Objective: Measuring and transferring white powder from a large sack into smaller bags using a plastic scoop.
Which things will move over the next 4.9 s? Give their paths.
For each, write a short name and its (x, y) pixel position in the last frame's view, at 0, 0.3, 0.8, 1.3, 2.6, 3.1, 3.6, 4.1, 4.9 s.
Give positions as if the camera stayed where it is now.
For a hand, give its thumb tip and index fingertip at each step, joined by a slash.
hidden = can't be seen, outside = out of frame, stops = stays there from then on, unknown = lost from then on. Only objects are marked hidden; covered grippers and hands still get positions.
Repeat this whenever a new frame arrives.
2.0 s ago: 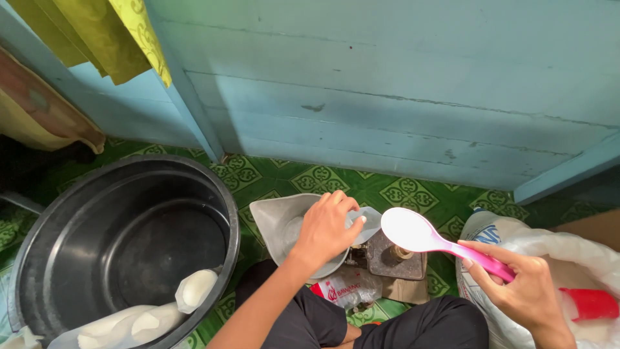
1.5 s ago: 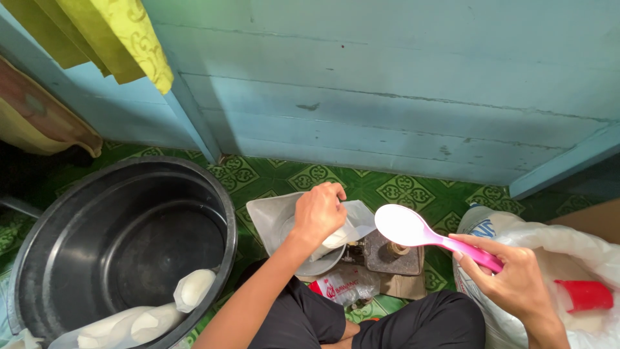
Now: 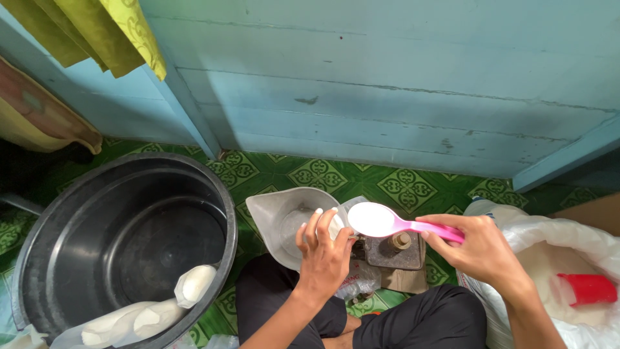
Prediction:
pink plastic scoop: (400, 224) (386, 219) (375, 217) (370, 218) (359, 218) (362, 217) (371, 215) stops
clear plastic bag of white powder: (341, 221) (338, 224) (328, 225) stops
left hand: (350, 239)/(348, 233) (348, 240)/(346, 235) (320, 248)/(308, 230) (289, 315)/(255, 293) (290, 327)/(256, 304) stops
right hand: (431, 237)/(427, 221) (411, 229)/(410, 215) (399, 228)/(397, 213) (394, 229)/(393, 215) (381, 228)/(381, 215) (381, 227)/(384, 215) (391, 225)/(391, 211) (393, 228)/(394, 213) (395, 228)/(395, 212)

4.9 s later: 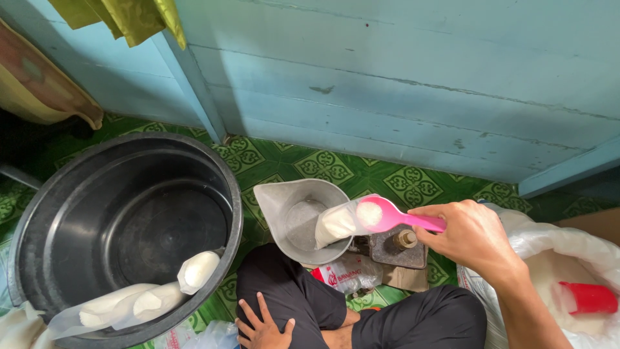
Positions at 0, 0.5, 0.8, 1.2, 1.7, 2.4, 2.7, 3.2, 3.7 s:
pink plastic scoop: (399, 216) (400, 216) (400, 215) (400, 216) (400, 215) (385, 219) (371, 219) (385, 224) (430, 241)
left hand: (290, 320)/(257, 296) (290, 320)/(258, 295) (290, 320)/(258, 295) (291, 319)/(258, 295) (291, 319)/(258, 295) (292, 319)/(258, 294) (292, 319)/(258, 295) (292, 319)/(259, 295) (288, 339)/(257, 315)
right hand: (421, 233)/(421, 216) (422, 231)/(421, 215) (421, 231)/(421, 214) (421, 231)/(420, 214) (422, 231)/(420, 214) (406, 232)/(397, 216) (389, 226)/(380, 214) (406, 233)/(402, 218) (454, 257)/(457, 239)

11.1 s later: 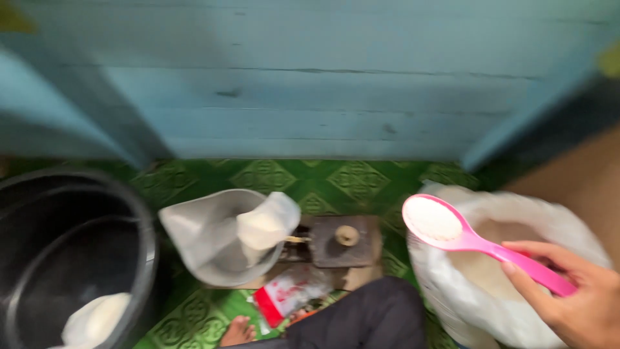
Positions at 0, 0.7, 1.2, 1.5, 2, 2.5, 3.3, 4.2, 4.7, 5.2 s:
pink plastic scoop: (475, 242) (314, 210) (279, 206) (267, 207) (258, 213) (259, 212) (259, 214) (264, 212) stops
right hand: (509, 273)/(509, 251) (343, 222)/(338, 201) (299, 212)/(302, 198) (286, 214)/(289, 198) (269, 222)/(278, 209) (270, 220)/(283, 209) (269, 221)/(283, 212) (274, 220)/(287, 209) (278, 224)/(282, 208) (284, 226)/(283, 210)

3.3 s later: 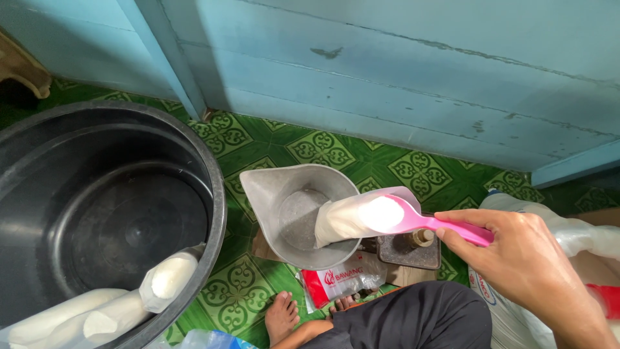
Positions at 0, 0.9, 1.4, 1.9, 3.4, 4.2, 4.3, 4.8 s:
pink plastic scoop: (420, 222) (425, 220) (421, 223) (421, 223) (432, 224) stops
right hand: (446, 235)/(451, 225) (448, 235)/(456, 223) (449, 239)/(446, 220) (453, 243)/(445, 222) (462, 245)/(458, 225) stops

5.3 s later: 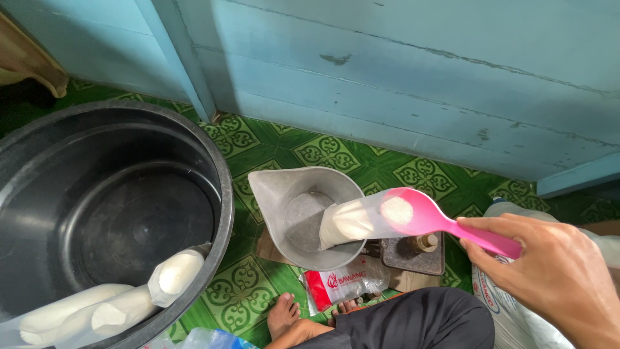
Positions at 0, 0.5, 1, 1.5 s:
pink plastic scoop: (445, 223) (438, 224) (403, 225) (395, 214)
right hand: (476, 248)/(473, 225) (468, 250)/(464, 225) (427, 247)/(415, 227) (418, 236)/(408, 217)

